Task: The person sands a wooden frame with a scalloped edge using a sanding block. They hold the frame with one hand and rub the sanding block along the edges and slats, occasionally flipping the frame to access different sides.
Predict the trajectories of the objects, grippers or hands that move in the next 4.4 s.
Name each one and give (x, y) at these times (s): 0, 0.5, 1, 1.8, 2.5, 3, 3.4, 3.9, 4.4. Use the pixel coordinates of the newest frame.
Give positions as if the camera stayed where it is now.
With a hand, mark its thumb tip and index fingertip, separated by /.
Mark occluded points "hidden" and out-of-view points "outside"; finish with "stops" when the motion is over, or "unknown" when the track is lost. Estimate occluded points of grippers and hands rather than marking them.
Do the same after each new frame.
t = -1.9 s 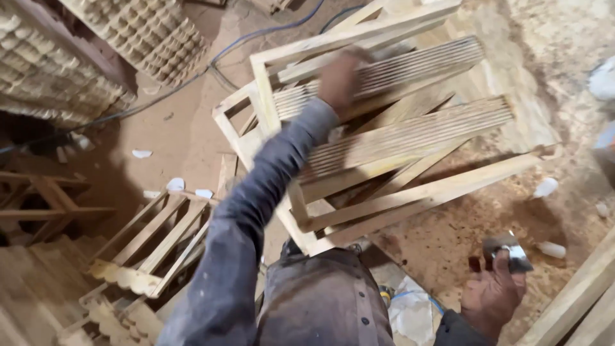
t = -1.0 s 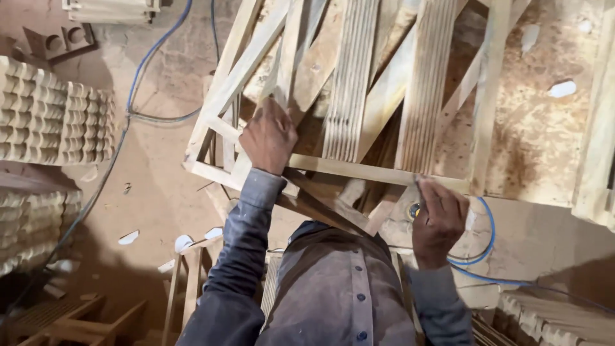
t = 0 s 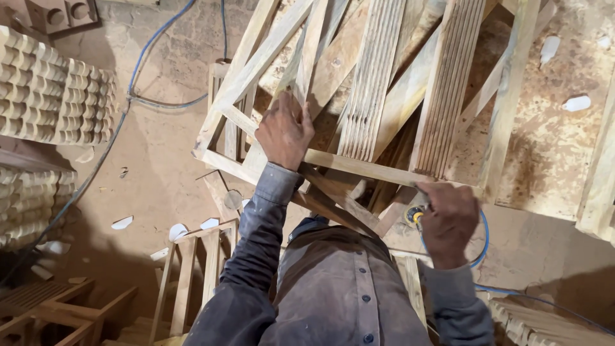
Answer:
scalloped wooden frame with grooved slats: (411, 62) (409, 65) (419, 67) (418, 73) (438, 75) (433, 70) (430, 43) (361, 69) (341, 64)
small dark sanding block: (423, 188) (427, 195) (379, 173) (370, 181) (326, 184) (363, 194) (529, 162) (575, 35) (525, 10)
left hand: (305, 106)/(289, 100) (305, 110)/(291, 103) (320, 120)/(305, 114) (324, 116)/(307, 107) (330, 118)/(316, 92) (327, 124)/(307, 93) (422, 151)/(413, 113) (290, 170)/(242, 175) (291, 228)/(282, 219)
right hand: (435, 200)/(419, 183) (426, 201)/(421, 184) (386, 191)/(375, 174) (382, 177)/(367, 170) (335, 207)/(330, 187) (368, 210)/(351, 199) (519, 162)/(518, 150) (565, 45)/(570, 22) (518, 21)/(515, 13)

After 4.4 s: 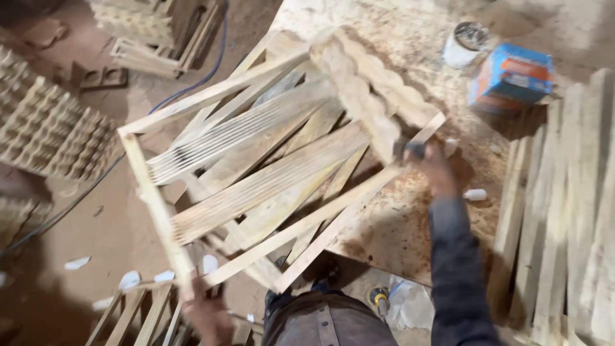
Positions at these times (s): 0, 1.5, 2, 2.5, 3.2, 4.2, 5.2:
scalloped wooden frame with grooved slats: (274, 159) outside outside outside outside hidden hidden
scalloped wooden frame with plain slats: (288, 168) (288, 168) (288, 168) (288, 168) (290, 161) (297, 156) (293, 156)
small dark sanding block: (411, 151) hidden hidden hidden (435, 139) (428, 133) (391, 118)
left hand: (192, 279)/(192, 272) outside outside (496, 143)/(512, 129) (279, 154)/(252, 131) (279, 147)/(256, 127) (277, 149)/(254, 129)

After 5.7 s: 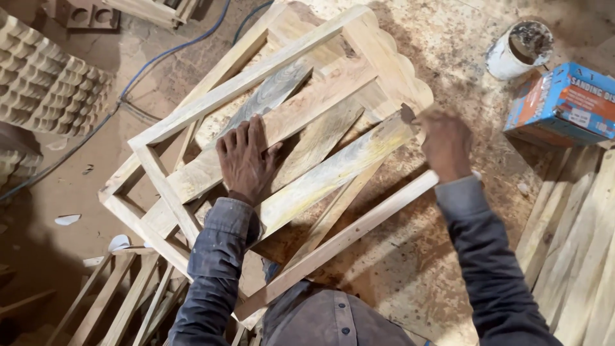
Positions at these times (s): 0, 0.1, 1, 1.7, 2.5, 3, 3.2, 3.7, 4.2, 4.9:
scalloped wooden frame with plain slats: (298, 149) (296, 153) (279, 179) (224, 237) (211, 205) (196, 211) (194, 213) (198, 218) (159, 244) (51, 287)
small dark sanding block: (409, 115) (410, 116) (442, 169) (275, 312) (284, 257) (278, 261) (293, 271) (280, 263) (250, 249) (247, 250)
left hand: (277, 147)/(254, 116) (277, 149)/(254, 118) (274, 149)/(254, 119) (258, 164)/(248, 135) (206, 176)/(196, 150) (205, 179)/(194, 145) (205, 181)/(194, 147) (206, 170)/(198, 144) (215, 202)/(205, 178) (199, 198)/(186, 176)
right hand: (428, 128)/(413, 124) (419, 113)/(409, 111) (435, 171)/(435, 157) (286, 327)/(270, 314) (289, 273)/(283, 255) (289, 271)/(278, 256) (300, 279)/(288, 262) (285, 271)/(277, 258) (251, 267)/(247, 253) (242, 269)/(243, 247)

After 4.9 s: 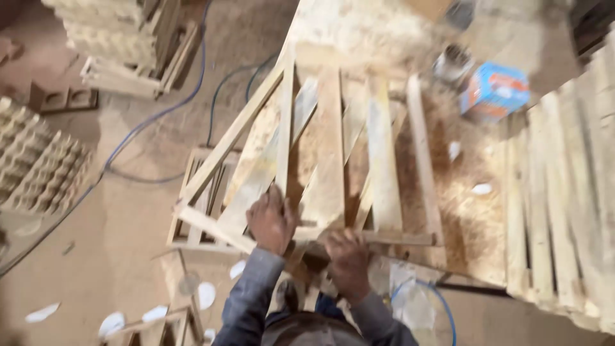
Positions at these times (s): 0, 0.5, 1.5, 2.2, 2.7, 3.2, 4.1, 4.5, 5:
scalloped wooden frame with plain slats: (354, 154) (355, 157) (354, 159) (357, 161) (357, 161) (356, 162) (344, 146) (373, 132) (388, 113)
small dark sanding block: (329, 238) (339, 238) (336, 258) (311, 248) (285, 247) (312, 253) (503, 263) (507, 215) (531, 188)
left hand: (288, 199)/(274, 184) (287, 195)/(274, 174) (289, 196)/(275, 177) (280, 195)/(276, 175) (282, 199)/(277, 176) (279, 198)/(275, 184) (342, 203)/(342, 174) (389, 189)/(357, 149) (400, 172)/(363, 134)
right hand: (330, 255)/(323, 238) (342, 240)/(336, 232) (330, 255)/(328, 249) (317, 252)/(306, 244) (304, 249)/(282, 247) (324, 262)/(304, 257) (510, 278)/(507, 269) (505, 228)/(499, 218) (524, 208)/(518, 201)

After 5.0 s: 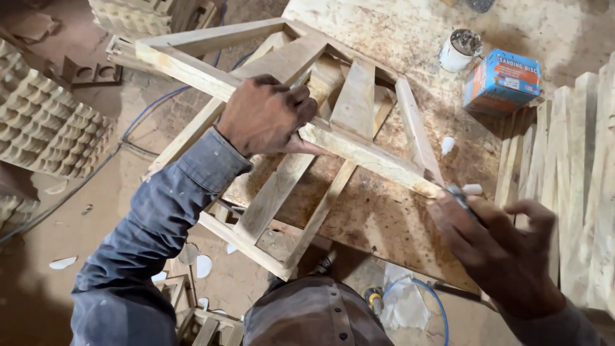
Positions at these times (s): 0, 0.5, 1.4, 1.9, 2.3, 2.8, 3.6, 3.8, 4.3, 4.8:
scalloped wooden frame with plain slats: (322, 96) (318, 77) (312, 61) (321, 59) (329, 61) (262, 98) (325, 139) (332, 141) (320, 117) (313, 151)
small dark sanding block: (457, 199) (400, 114) (290, 34) (202, 37) (224, 35) (321, 112) (420, 230) (410, 246) (422, 248) (316, 266)
left hand: (321, 162)/(292, 116) (329, 119)/(327, 93) (242, 70)/(214, 29) (230, 55)/(213, 30) (238, 61)/(214, 29) (137, 102)/(180, 76) (261, 198)/(273, 164) (261, 144)/(270, 117) (317, 205)/(304, 191) (227, 120)/(205, 101)
right hand: (447, 220)/(439, 211) (411, 137)/(413, 102) (297, 51)/(289, 39) (206, 63)/(190, 56) (217, 62)/(203, 58) (332, 115)/(326, 100) (411, 226)/(419, 220) (404, 242)/(412, 235) (415, 246)/(423, 237) (312, 267)/(311, 256)

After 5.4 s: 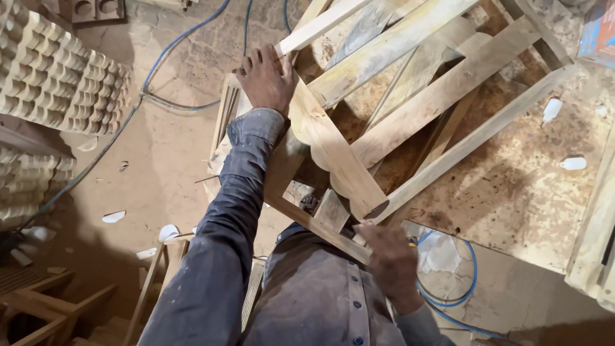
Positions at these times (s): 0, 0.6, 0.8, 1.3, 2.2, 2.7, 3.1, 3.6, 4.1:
scalloped wooden frame with plain slats: (418, 82) (411, 94) (413, 92) (429, 95) (433, 85) (433, 88) (427, 95) (419, 78) (489, 1)
small dark sanding block: (365, 231) (362, 238) (360, 247) (398, 191) (426, 178) (399, 185) (433, 201) outside outside
left hand: (289, 59)/(271, 51) (294, 60)/(275, 51) (296, 61)/(278, 56) (316, 92)/(300, 80) (317, 88)/(300, 82) (321, 90)/(302, 74) (363, 210)/(385, 160) (376, 186)/(403, 139) (476, 69)/(488, 8)
right hand: (379, 240)/(366, 223) (373, 240)/(365, 227) (372, 250)/(359, 234) (399, 196)/(397, 184) (435, 180)/(426, 169) (402, 192)/(399, 179) (430, 204)/(427, 191) (603, 277)/(599, 276) outside

